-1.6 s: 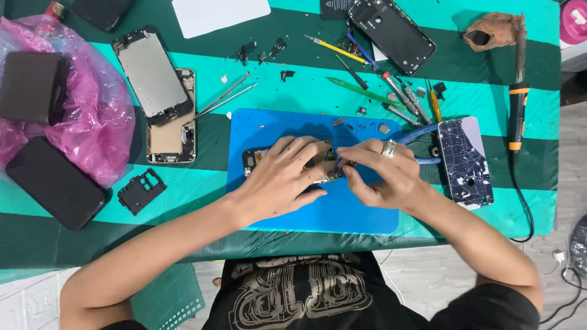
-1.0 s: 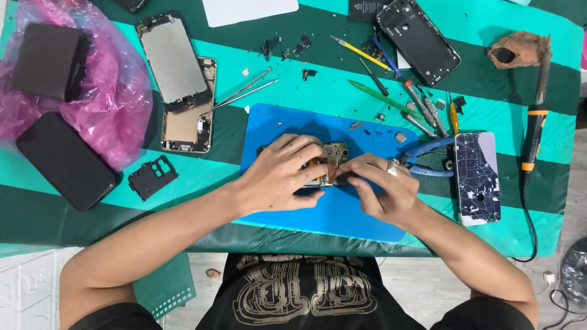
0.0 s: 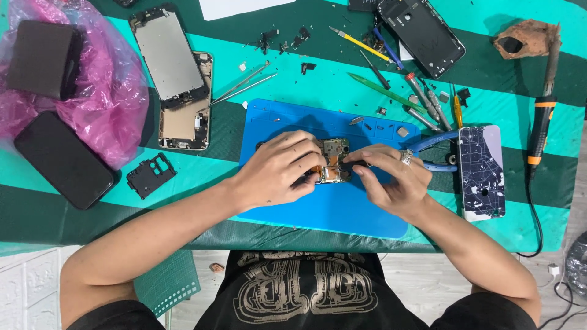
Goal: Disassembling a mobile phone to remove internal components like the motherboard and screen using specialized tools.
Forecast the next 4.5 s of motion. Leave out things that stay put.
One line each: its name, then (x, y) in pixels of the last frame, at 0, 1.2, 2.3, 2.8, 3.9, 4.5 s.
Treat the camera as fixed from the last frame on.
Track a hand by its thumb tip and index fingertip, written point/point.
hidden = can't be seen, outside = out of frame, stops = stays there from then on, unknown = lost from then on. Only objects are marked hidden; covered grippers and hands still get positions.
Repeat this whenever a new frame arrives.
opened phone frame with motherboard: (305, 160) (305, 162) (306, 167) (307, 167) (311, 192) (312, 204)
black precision screwdriver: (358, 166) (404, 142) (389, 140) (417, 131) (469, 125) (405, 158)
left hand: (318, 168)/(316, 168) (318, 160)/(320, 162) (314, 173)/(312, 161) (316, 163)/(323, 160) (314, 216)/(334, 195) (312, 233)/(334, 205)
right hand: (356, 163)/(362, 152) (414, 132)/(430, 112) (395, 132)/(406, 113) (426, 121)/(444, 103) (482, 113)/(502, 95) (389, 143)/(388, 142)

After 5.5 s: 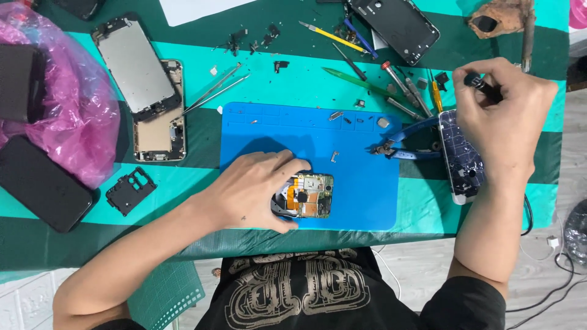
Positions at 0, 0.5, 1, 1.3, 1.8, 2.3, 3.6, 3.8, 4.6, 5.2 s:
opened phone frame with motherboard: (288, 193) (284, 183) (285, 181) (285, 181) (285, 181) (284, 183) (291, 182) (291, 182) (294, 204) (292, 189)
black precision screwdriver: (483, 88) (430, 129) (481, 103) (482, 96) (431, 142) (413, 139) (371, 133) (379, 130) (382, 126) (401, 113)
blue-handled cutting pliers: (404, 144) (407, 145) (448, 114) (455, 105) (452, 101) stops
left hand: (293, 229)/(306, 168) (295, 212)/(299, 155) (297, 211)/(300, 155) (297, 210)/(300, 154) (297, 210)/(299, 154) (297, 210)/(300, 154) (300, 205)/(309, 157) (299, 206)/(308, 158) (297, 233)/(320, 185) (299, 216)/(306, 168)
right hand: (464, 71)/(461, 78) (419, 139)/(414, 124) (453, 106)/(456, 96) (470, 105)/(477, 92) (423, 154)/(424, 137) (405, 148)/(403, 135) (355, 122)/(353, 116) (367, 116)/(362, 112) (367, 116)/(366, 109) (395, 113)/(385, 91)

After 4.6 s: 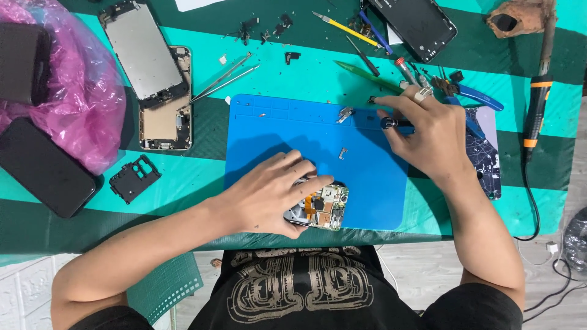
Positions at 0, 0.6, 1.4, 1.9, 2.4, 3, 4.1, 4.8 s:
opened phone frame with motherboard: (301, 199) (300, 183) (295, 166) (295, 164) (295, 163) (294, 164) (299, 170) (296, 163)
black precision screwdriver: (394, 123) (415, 110) (410, 108) (405, 108) (403, 109) stops
left hand: (303, 229)/(328, 180) (305, 212)/(316, 163) (301, 188)/(311, 144) (302, 189)/(312, 145) (304, 189)/(314, 141) (302, 189)/(312, 140) (323, 181)/(331, 171) (313, 186)/(319, 146)
right hand: (380, 112)/(379, 105) (408, 110)/(400, 87) (401, 110)/(395, 92) (397, 108)/(393, 94) (396, 110)/(390, 97) (393, 112)/(388, 96) stops

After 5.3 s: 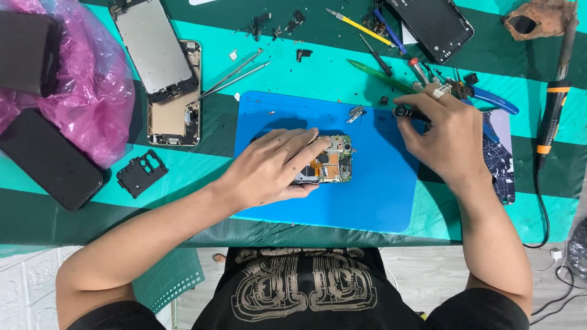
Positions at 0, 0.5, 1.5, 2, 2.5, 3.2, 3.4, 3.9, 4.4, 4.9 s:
opened phone frame with motherboard: (304, 160) (302, 161) (293, 185) (296, 192) (296, 197) (260, 123) (240, 109) (206, 72) (219, 95) (239, 104)
black phone screen with flex cable: hidden hidden hidden hidden hidden (280, 134) (266, 118) (232, 68) (257, 88) (273, 101)
black precision screwdriver: (409, 112) (412, 111) (367, 157) (359, 158) (410, 114) (408, 116) (410, 115) (384, 126) (374, 127) (385, 124)
left hand: (317, 185)/(326, 141) (312, 192)/(321, 121) (295, 222)/(329, 163) (295, 227)/(334, 168) (297, 225)/(342, 178) (279, 135)/(275, 90) (250, 114)/(252, 67) (202, 51)/(201, 26) (226, 93)/(231, 37) (249, 107)/(248, 52)
right hand: (402, 115)/(398, 99) (403, 112)/(400, 98) (367, 157)/(345, 146) (359, 157)/(353, 147) (404, 112)/(396, 106) (403, 116)/(396, 111) (405, 115)/(397, 108) (377, 125)/(369, 103) (371, 123)/(361, 111) (379, 121)/(369, 114)

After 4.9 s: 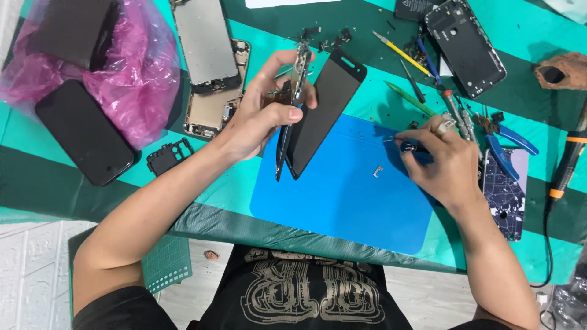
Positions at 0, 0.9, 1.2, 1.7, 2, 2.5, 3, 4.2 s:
opened phone frame with motherboard: (292, 108) (331, 177) (328, 173) (325, 174) (321, 172) (321, 170) (322, 172) (350, 178)
black phone screen with flex cable: (325, 110) hidden hidden hidden hidden hidden hidden (347, 151)
black precision screwdriver: (414, 147) (418, 145) (415, 149) (402, 171) (386, 190) (381, 198) (384, 195) (401, 185)
left hand: (302, 112)/(308, 61) (334, 202)/(359, 140) (339, 204)/(357, 149) (324, 174)/(316, 183) (325, 180)/(316, 185) (327, 185)/(321, 184) (322, 195)/(330, 174) (304, 203)/(341, 150)
right hand: (408, 143)/(400, 135) (412, 144)/(406, 129) (409, 147)/(403, 134) (390, 163)/(387, 158) (369, 186)/(364, 179) (364, 189)/(360, 180) (367, 188)/(357, 177) (371, 202)/(378, 154)

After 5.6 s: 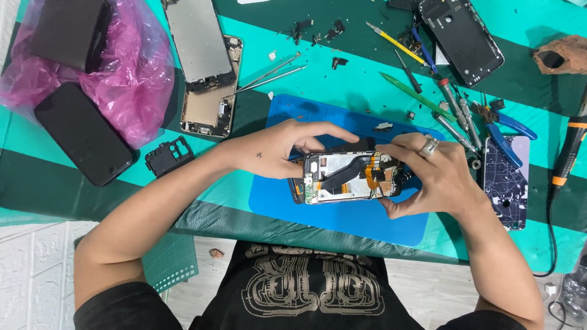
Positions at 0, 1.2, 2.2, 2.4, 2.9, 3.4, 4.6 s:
opened phone frame with motherboard: (353, 177) (363, 186) (346, 207) stops
black precision screwdriver: (406, 177) (420, 183) (390, 204) (384, 206) (383, 205) (384, 203) (416, 183)
left hand: (314, 172)/(355, 140) (321, 174)/(348, 154) (271, 101)/(281, 95) (276, 101)/(284, 106) (275, 99)/(285, 100) (275, 98)/(290, 98) (275, 104)/(276, 106)
right hand: (379, 196)/(380, 148) (392, 208)/(391, 154) (378, 225)/(366, 177) (366, 229)/(360, 182) (365, 229)/(361, 181) (366, 231)/(360, 180) (391, 194)/(391, 167)

